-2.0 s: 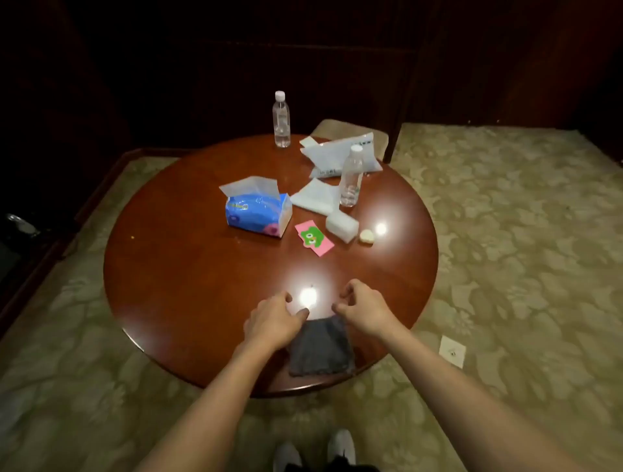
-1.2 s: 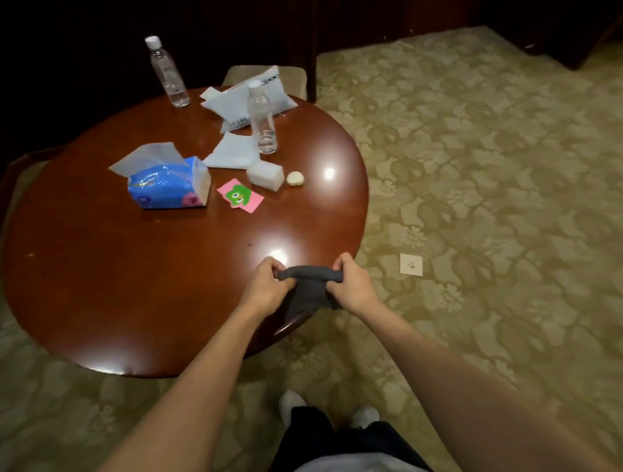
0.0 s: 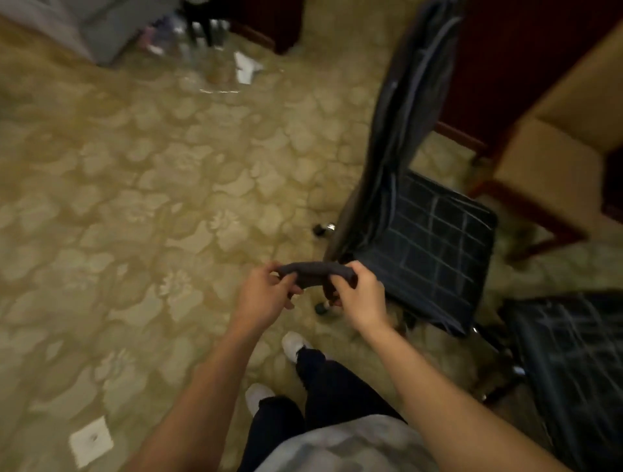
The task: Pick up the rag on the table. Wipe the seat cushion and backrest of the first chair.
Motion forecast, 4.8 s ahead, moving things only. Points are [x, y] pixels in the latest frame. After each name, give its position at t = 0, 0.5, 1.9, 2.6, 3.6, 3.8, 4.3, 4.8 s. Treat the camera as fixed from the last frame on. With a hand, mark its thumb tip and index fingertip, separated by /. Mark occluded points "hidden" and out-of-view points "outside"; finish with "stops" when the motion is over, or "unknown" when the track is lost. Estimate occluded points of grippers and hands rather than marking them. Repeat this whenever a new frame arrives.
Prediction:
dark gray rag: [314, 272] [375, 301] [424, 318] [430, 326] [457, 330] [426, 316] [433, 325] [423, 321]
left hand: [292, 273]/[292, 273] [353, 296]/[351, 292] [414, 310]/[411, 308] [420, 319]/[418, 319] [447, 325]/[446, 324] [413, 311]/[412, 312] [420, 322]/[421, 319] [411, 325]/[412, 315]
right hand: [332, 275]/[333, 278] [387, 310]/[389, 308] [434, 324]/[435, 327] [438, 330]/[439, 333] [468, 335]/[470, 338] [435, 320]/[436, 323] [443, 330]/[447, 332] [439, 329]/[439, 328]

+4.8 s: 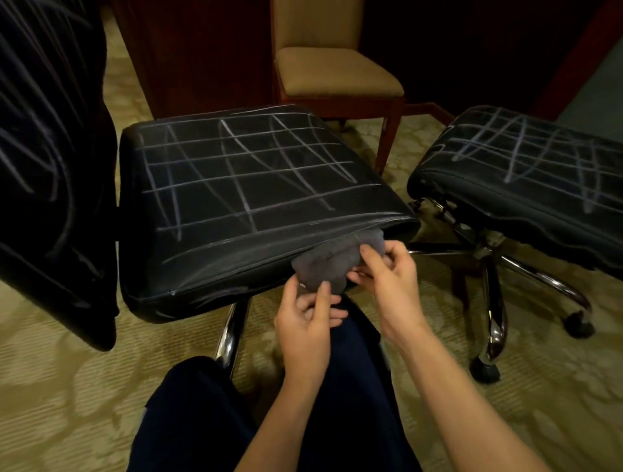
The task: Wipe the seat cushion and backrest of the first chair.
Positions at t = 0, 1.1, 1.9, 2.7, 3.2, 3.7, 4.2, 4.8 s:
dark gray rag: [335, 259] [354, 246] [289, 278] [276, 267] [264, 278] [239, 290] [198, 309] [209, 308]
left hand: [324, 283]/[312, 268] [331, 257]/[320, 266] [260, 286]/[253, 296] [249, 280]/[243, 287] [238, 293]/[232, 297] [211, 304]/[207, 313] [171, 323]/[171, 326] [182, 324]/[176, 335]
right hand: [365, 246]/[364, 247] [376, 239]/[380, 245] [320, 265]/[323, 271] [297, 267]/[301, 263] [289, 273]/[292, 271] [264, 282]/[265, 280] [231, 304]/[231, 304] [234, 299]/[246, 303]

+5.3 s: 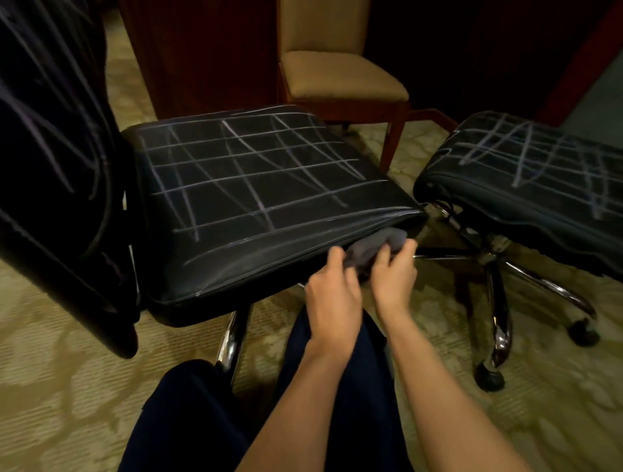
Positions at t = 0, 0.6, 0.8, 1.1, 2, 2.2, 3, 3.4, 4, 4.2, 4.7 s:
dark gray rag: [371, 248] [415, 219] [374, 242] [255, 305] [120, 340] [112, 343] [193, 296] [271, 312] [270, 305] [179, 283] [176, 292]
left hand: [348, 267]/[345, 264] [395, 238]/[391, 232] [351, 255]/[346, 252] [227, 341]/[222, 341] [99, 316]/[93, 319] [110, 321]/[98, 323] [159, 288]/[153, 287] [231, 309]/[223, 305] [227, 304]/[221, 306] [141, 270]/[126, 275] [133, 281]/[138, 282]
right hand: [387, 247]/[390, 248] [427, 219]/[430, 220] [388, 240]/[391, 240] [281, 292]/[284, 292] [127, 350]/[131, 344] [109, 356]/[115, 349] [225, 308]/[223, 310] [314, 323]/[313, 325] [311, 314]/[317, 318] [219, 294]/[224, 300] [207, 299]/[218, 309]

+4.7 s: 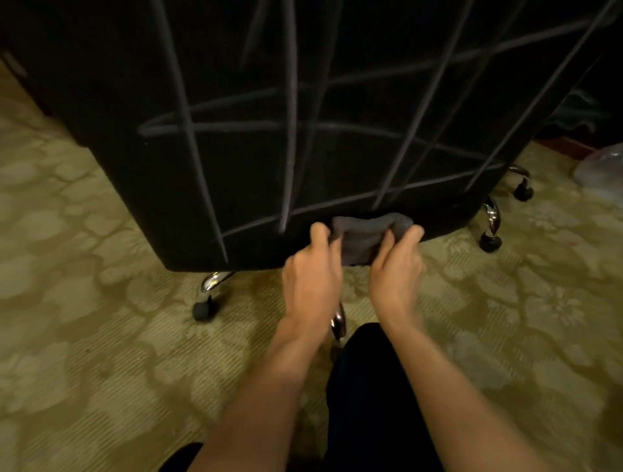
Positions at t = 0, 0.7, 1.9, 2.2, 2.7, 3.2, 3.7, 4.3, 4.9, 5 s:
dark gray rag: [366, 236] [278, 249] [187, 234] [201, 244] [288, 247] [219, 219] [223, 231] [283, 213] [328, 183] [329, 183]
left hand: [339, 239]/[329, 243] [246, 256]/[237, 249] [160, 234]/[152, 235] [179, 243]/[171, 243] [265, 245]/[256, 246] [179, 226]/[171, 226] [182, 233]/[178, 237] [244, 208]/[237, 216] [284, 182]/[276, 185] [294, 181]/[280, 172]
right hand: [390, 232]/[398, 237] [305, 246]/[316, 239] [215, 232]/[222, 225] [225, 241]/[228, 233] [312, 243]/[321, 239] [259, 214]/[274, 203] [260, 218]/[267, 212] [320, 205]/[322, 202] [369, 173]/[370, 173] [368, 177]/[375, 172]

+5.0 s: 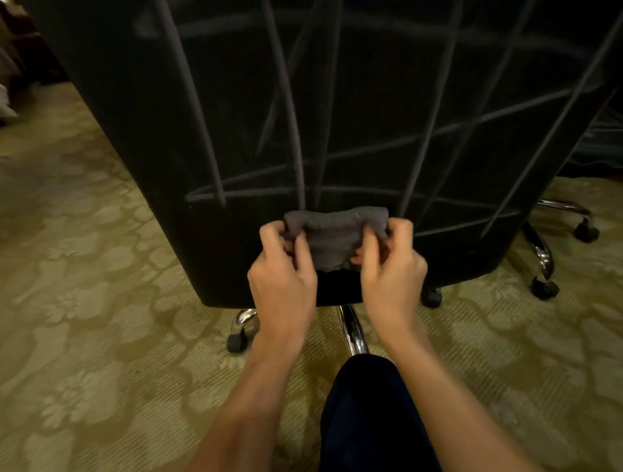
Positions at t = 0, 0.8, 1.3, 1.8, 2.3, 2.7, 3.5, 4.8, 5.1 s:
dark gray rag: [334, 235] [327, 240] [328, 223] [377, 211] [337, 263] [412, 228] [446, 277] [561, 104] [473, 211]
left hand: [303, 233]/[291, 225] [297, 254]/[295, 234] [299, 242]/[296, 227] [345, 231]/[344, 215] [309, 272]/[309, 259] [376, 239]/[371, 225] [414, 287]/[421, 274] [511, 136]/[517, 114] [440, 230]/[450, 212]
right hand: [370, 228]/[377, 224] [354, 253]/[359, 235] [355, 235]/[359, 221] [403, 224]/[411, 210] [359, 277]/[362, 270] [447, 232]/[456, 226] [472, 290]/[481, 289] [586, 118]/[603, 92] [493, 226]/[498, 203]

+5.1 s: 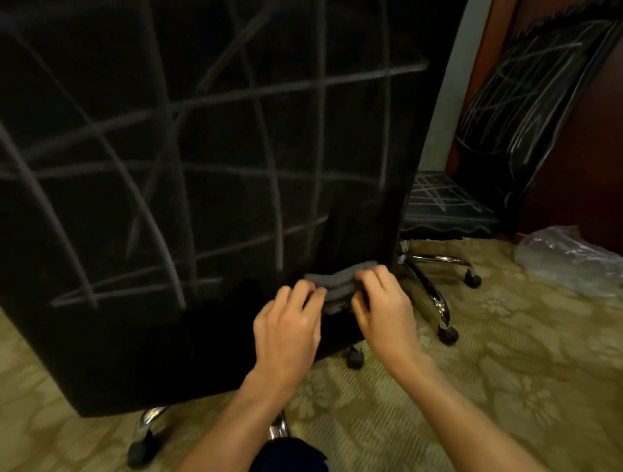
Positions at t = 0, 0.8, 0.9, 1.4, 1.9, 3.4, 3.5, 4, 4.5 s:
dark gray rag: [339, 285] [310, 231] [308, 232] [292, 280] [244, 268] [203, 248] [224, 238] [182, 307] [298, 276]
left hand: [314, 305]/[319, 288] [277, 253]/[283, 234] [280, 254]/[284, 231] [265, 286]/[272, 269] [211, 289]/[214, 265] [167, 271]/[170, 251] [188, 256]/[191, 236] [161, 322]/[163, 301] [266, 292]/[272, 273]
right hand: [358, 296]/[357, 277] [331, 241]/[333, 224] [323, 244]/[332, 222] [312, 281]/[312, 275] [270, 268]/[272, 261] [232, 253]/[228, 238] [255, 245]/[250, 229] [211, 311]/[209, 307] [324, 287]/[324, 272]

